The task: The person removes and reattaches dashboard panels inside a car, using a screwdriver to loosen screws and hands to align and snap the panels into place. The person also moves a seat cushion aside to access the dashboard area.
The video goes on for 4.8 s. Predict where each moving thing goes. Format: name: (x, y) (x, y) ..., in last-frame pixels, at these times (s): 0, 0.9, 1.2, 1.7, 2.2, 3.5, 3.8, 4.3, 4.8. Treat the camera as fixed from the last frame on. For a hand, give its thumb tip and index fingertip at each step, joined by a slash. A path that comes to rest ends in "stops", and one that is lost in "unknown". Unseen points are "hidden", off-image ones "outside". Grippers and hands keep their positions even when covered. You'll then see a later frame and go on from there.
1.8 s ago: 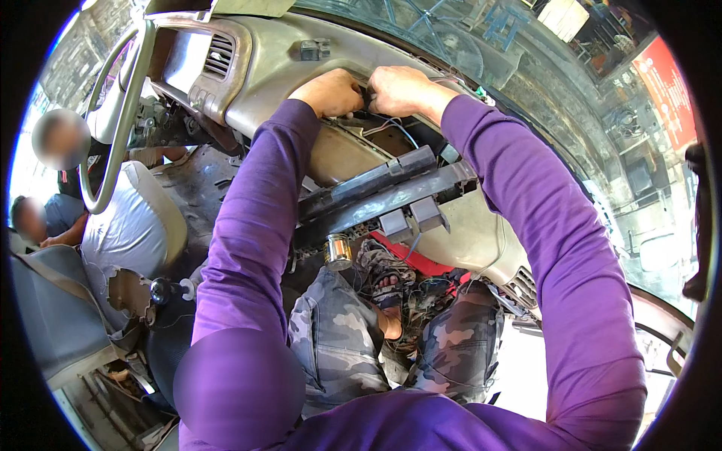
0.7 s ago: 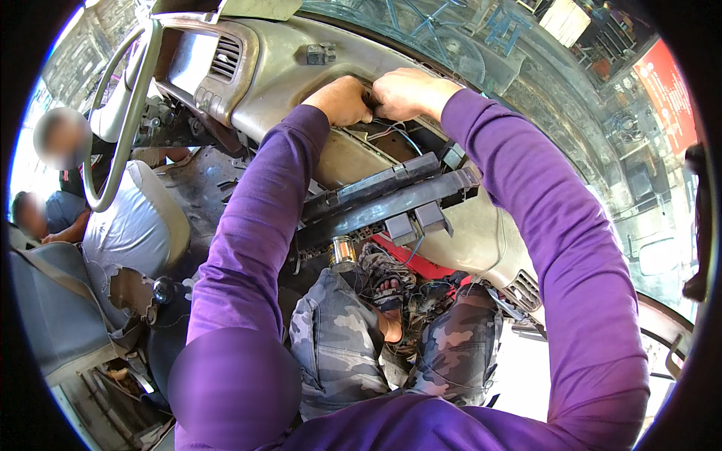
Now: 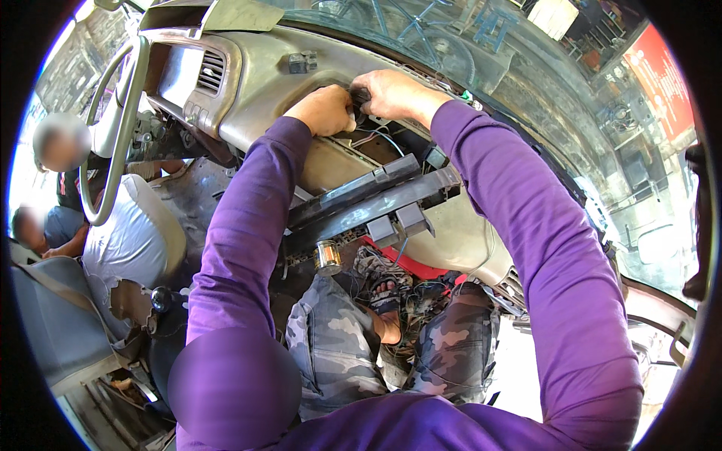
black electrical tape roll: (359, 97) (355, 100) (354, 94) (352, 94) (354, 95) (360, 119) (349, 114) stops
long blue wire: (387, 139) (385, 144) (386, 143) (389, 140) (388, 140) (401, 143) (400, 143) (399, 144) (393, 148)
left hand: (348, 123)/(344, 115) (347, 128)/(336, 109) (347, 128)/(334, 112) (350, 124)/(340, 111) (348, 119)/(342, 111) (347, 92)/(342, 85) (348, 89)/(349, 81) (342, 96)/(346, 92) (349, 106)/(349, 104)
right hand: (368, 106)/(350, 93) (360, 115)/(347, 97) (353, 112)/(354, 96) (354, 102)/(357, 90) (355, 99)/(357, 87) (364, 132)/(358, 113) (366, 127)/(356, 113) (369, 128)/(375, 98) (355, 126)/(346, 110)

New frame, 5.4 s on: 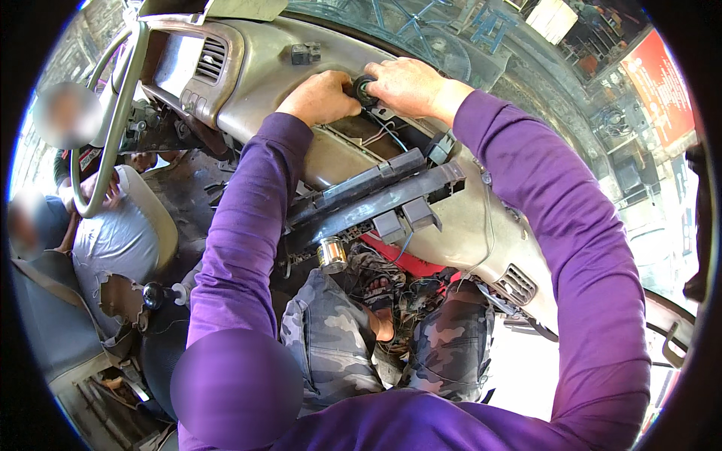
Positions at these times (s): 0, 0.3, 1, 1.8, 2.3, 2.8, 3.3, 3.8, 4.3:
black electrical tape roll: (365, 91) (372, 95) (357, 99) (371, 111) (354, 110) (361, 98) (355, 117) (364, 91) (351, 107)
right hand: (384, 99)/(380, 94) (382, 113)/(380, 101) (358, 112)/(354, 86) (381, 127)/(379, 112) (356, 120)/(358, 92) (367, 117)/(367, 98) (372, 124)/(372, 107) (371, 109)/(371, 91) (357, 112)/(360, 90)

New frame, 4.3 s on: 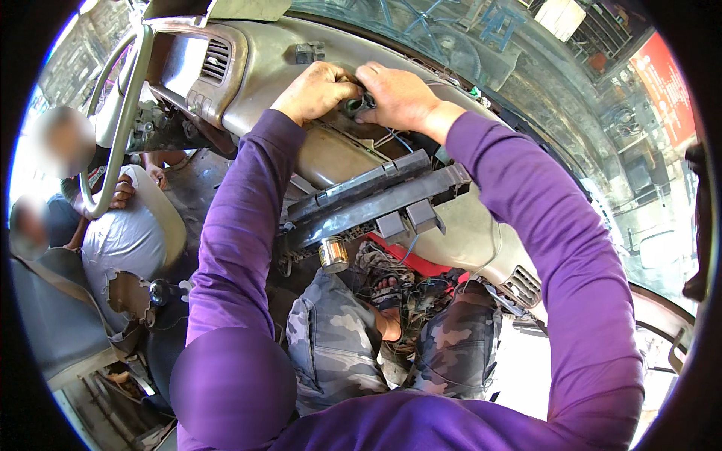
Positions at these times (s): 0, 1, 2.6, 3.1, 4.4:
black electrical tape roll: (357, 105) (358, 116) (359, 104) (375, 93) (568, 267)
long blue wire: (402, 141) (400, 138) (404, 142) (400, 137) (413, 192)
left hand: (355, 92)/(356, 90) (353, 87)/(353, 90) (357, 102)/(356, 105) (364, 94)/(360, 81) (321, 59)/(310, 45)
right hand: (362, 110)/(365, 88) (374, 116)/(371, 103) (368, 119)/(362, 93) (385, 107)/(385, 87) (545, 270)/(560, 237)

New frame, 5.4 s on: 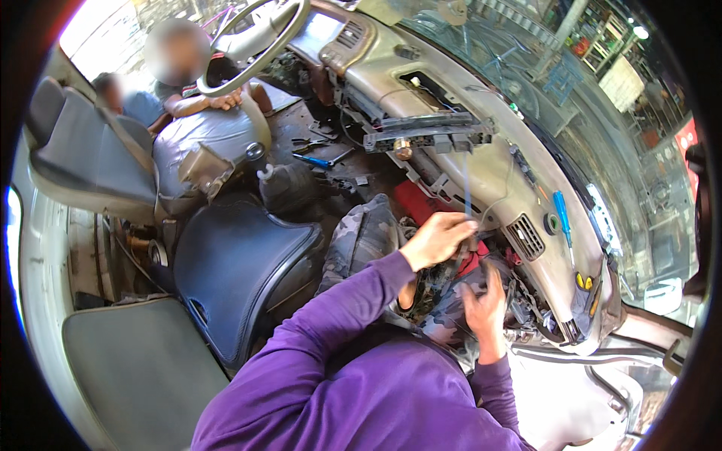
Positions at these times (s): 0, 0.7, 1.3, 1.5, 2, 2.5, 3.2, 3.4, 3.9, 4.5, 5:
long blue wire: (468, 214) (559, 284) (542, 121) (589, 196) (538, 138) (441, 68) (469, 40) (500, 103) (419, 77) (463, 114) hidden
left hand: (473, 221)/(474, 232) (532, 313)/(534, 306) (498, 307)/(512, 257) (456, 211)/(455, 188) (510, 220)/(508, 181) outside outside (325, 25)/(332, 24) (376, 73)/(384, 85) (342, 114)/(346, 115) (355, 97)/(348, 89)
right hand: (464, 286)/(477, 266) (616, 224)/(613, 205) (602, 219)/(587, 203) (617, 277)/(613, 275) (678, 139)/(677, 127) outside outside (490, 38)/(482, 24) (429, 69)/(434, 73) (442, 77)/(447, 89) (426, 77)/(436, 86)

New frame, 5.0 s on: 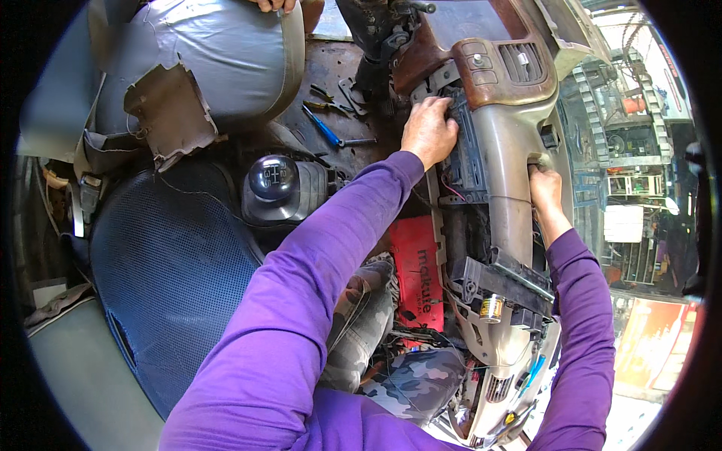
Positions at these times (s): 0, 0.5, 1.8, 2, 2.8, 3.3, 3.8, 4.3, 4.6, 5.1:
long blue wire: hidden hidden hidden hidden (523, 222) (523, 235) (522, 248) (503, 235) (493, 257) (468, 242)
left hand: (452, 122)/(448, 102) (463, 117)/(465, 92) (454, 127)/(458, 120) (439, 129)/(439, 126) (490, 102)/(473, 98) (444, 106)/(430, 81) (506, 155)/(526, 147) (510, 147)/(529, 110) (508, 134)/(518, 101) (544, 137)/(541, 126)
right hand: (531, 160)/(528, 172) (528, 166)/(523, 166) (529, 169)/(526, 176) (527, 163)/(531, 173) (517, 168)/(514, 176) (529, 176)/(528, 175) (527, 196)/(520, 195) (541, 188)/(539, 179) (551, 194)/(546, 183) (571, 181)/(568, 168)

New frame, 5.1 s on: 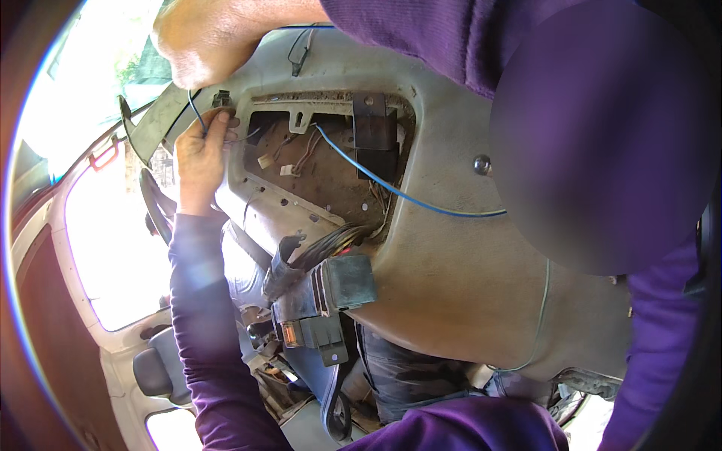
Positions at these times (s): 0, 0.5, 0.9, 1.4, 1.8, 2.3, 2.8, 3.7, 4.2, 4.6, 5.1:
long blue wire: (389, 187) (377, 172) (370, 194) (387, 195) (419, 175) (427, 175) (413, 191) (361, 162) (383, 191) (381, 173) (390, 169)
left hand: (226, 116)/(227, 105) (213, 105)/(215, 109) (205, 121)/(205, 113) (228, 114)/(228, 115) (210, 143)/(199, 130) (217, 169)/(208, 155) (216, 172)/(213, 157) (219, 176)/(216, 161) (218, 157)/(220, 140) (226, 113)/(234, 107) (230, 136)/(234, 125)
right hand: (237, 64)/(237, 59) (226, 50)/(225, 46) (220, 44)/(219, 41) (232, 53)/(228, 49) (248, 69)/(241, 64) (249, 76)/(240, 71) (243, 79)/(232, 74) (223, 80)/(212, 74) (212, 77)/(201, 72) (216, 61)/(204, 56) (232, 51)/(217, 46)

